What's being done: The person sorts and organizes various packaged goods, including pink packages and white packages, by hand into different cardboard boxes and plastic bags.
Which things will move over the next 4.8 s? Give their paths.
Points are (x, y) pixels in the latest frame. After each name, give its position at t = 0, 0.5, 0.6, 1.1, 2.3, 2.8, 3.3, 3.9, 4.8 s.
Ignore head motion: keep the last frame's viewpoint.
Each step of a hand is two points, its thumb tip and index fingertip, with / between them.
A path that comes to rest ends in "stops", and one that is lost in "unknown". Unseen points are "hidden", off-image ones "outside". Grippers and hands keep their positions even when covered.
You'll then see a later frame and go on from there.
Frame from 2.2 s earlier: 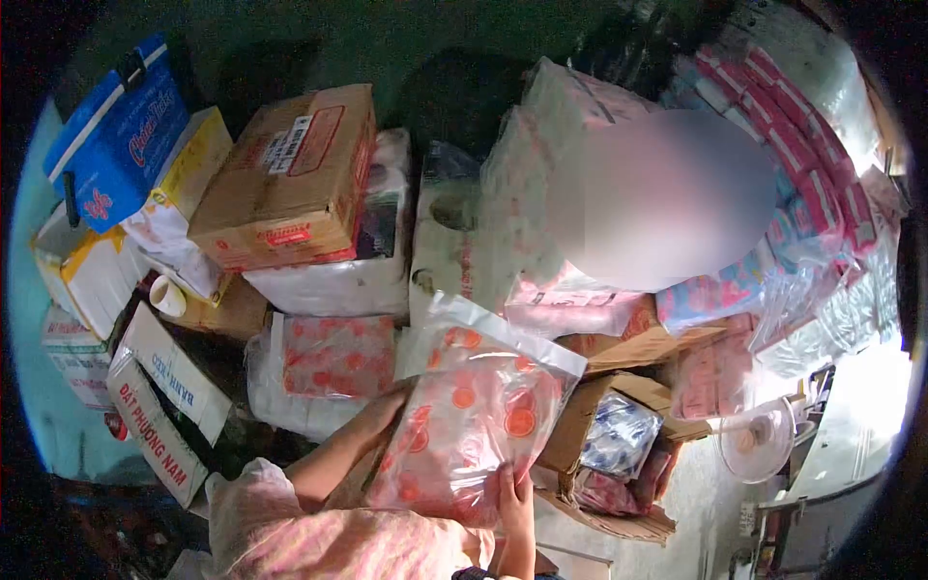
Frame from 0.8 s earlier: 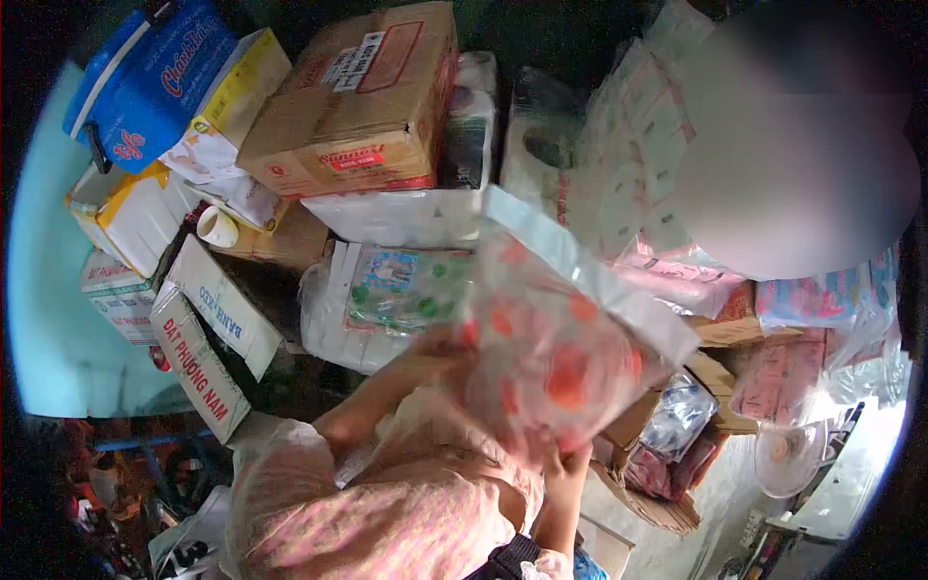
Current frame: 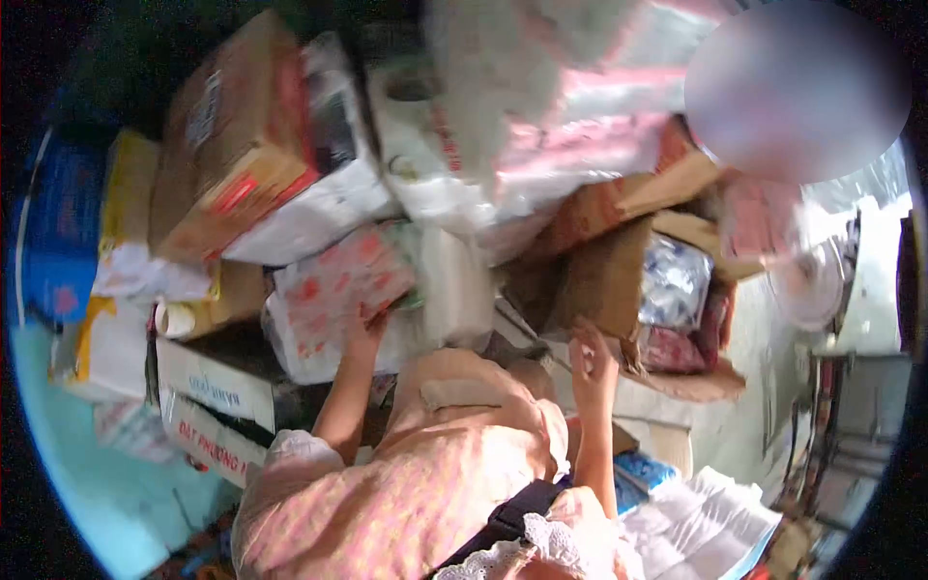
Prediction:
blue-dotted plastic packet: (673, 283) (673, 283) (673, 283) (678, 288) (665, 318) (709, 296) (601, 356) (552, 390) (502, 392)
pink-dotted plastic packet: hidden hidden hidden hidden hidden hidden hidden (463, 367) (335, 305)
pink-dotted plastic packet: hidden hidden hidden hidden hidden hidden hidden (523, 326) (489, 306)
left hand: (360, 299)/(366, 301) (444, 289)/(455, 295) (483, 282)/(494, 292) (683, 280)/(678, 285) (674, 321)/(678, 296) (714, 330)/(718, 298) (562, 333)/(580, 343) (462, 364)/(465, 357) (331, 334)/(346, 329)
right hand: (577, 344)/(585, 325) (624, 354)/(642, 342) (625, 360)/(641, 347) (671, 353)/(665, 358) (684, 355)/(685, 353) (710, 384)/(710, 375) (663, 385)/(653, 360) (618, 427)/(607, 393) (544, 417)/(530, 404)

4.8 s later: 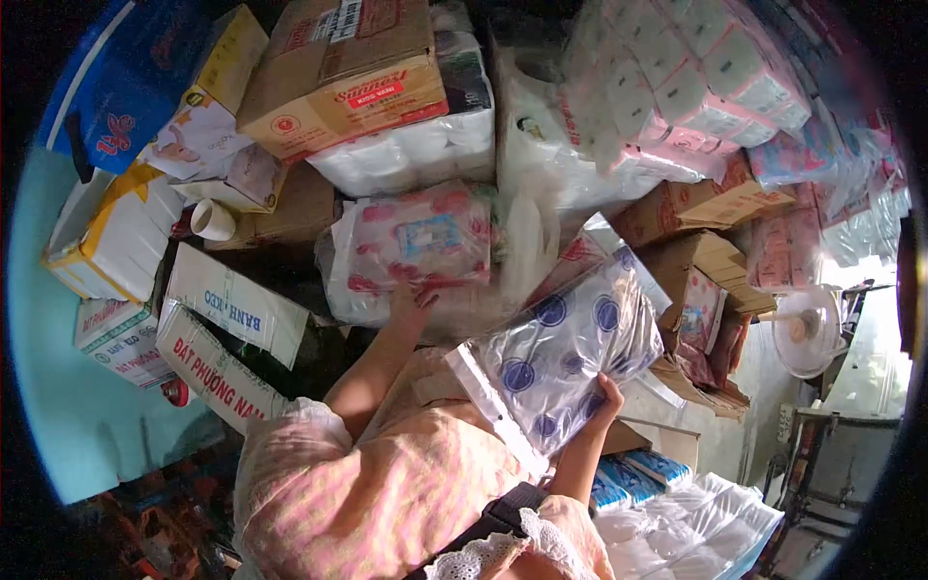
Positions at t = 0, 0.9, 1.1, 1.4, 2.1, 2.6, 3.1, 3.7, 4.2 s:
blue-dotted plastic packet: (563, 355) (605, 359) (597, 348) (573, 297) (447, 228) (441, 231) (441, 230) hidden hidden
pink-dotted plastic packet: (416, 239) (452, 225) (452, 225) (452, 225) hidden hidden hidden hidden hidden
pink-dotted plastic packet: (573, 268) (596, 324) (601, 338) (608, 358) (577, 347) (569, 347) (571, 347) (462, 222) (439, 231)
left hand: (399, 269)/(412, 270) (562, 318)/(552, 286) (555, 317)/(544, 294) (496, 260)/(484, 262) (427, 247)/(442, 247) (428, 245)/(444, 254) (548, 333)/(527, 309) (430, 266)/(421, 254) (459, 250)/(469, 254)
right hand: (604, 379)/(591, 366) (609, 381)/(616, 364) (608, 385)/(614, 373) (607, 386)/(612, 377) (610, 387)/(614, 375) (607, 385)/(606, 376) (628, 384)/(612, 365) (620, 388)/(610, 376) (619, 388)/(611, 377)

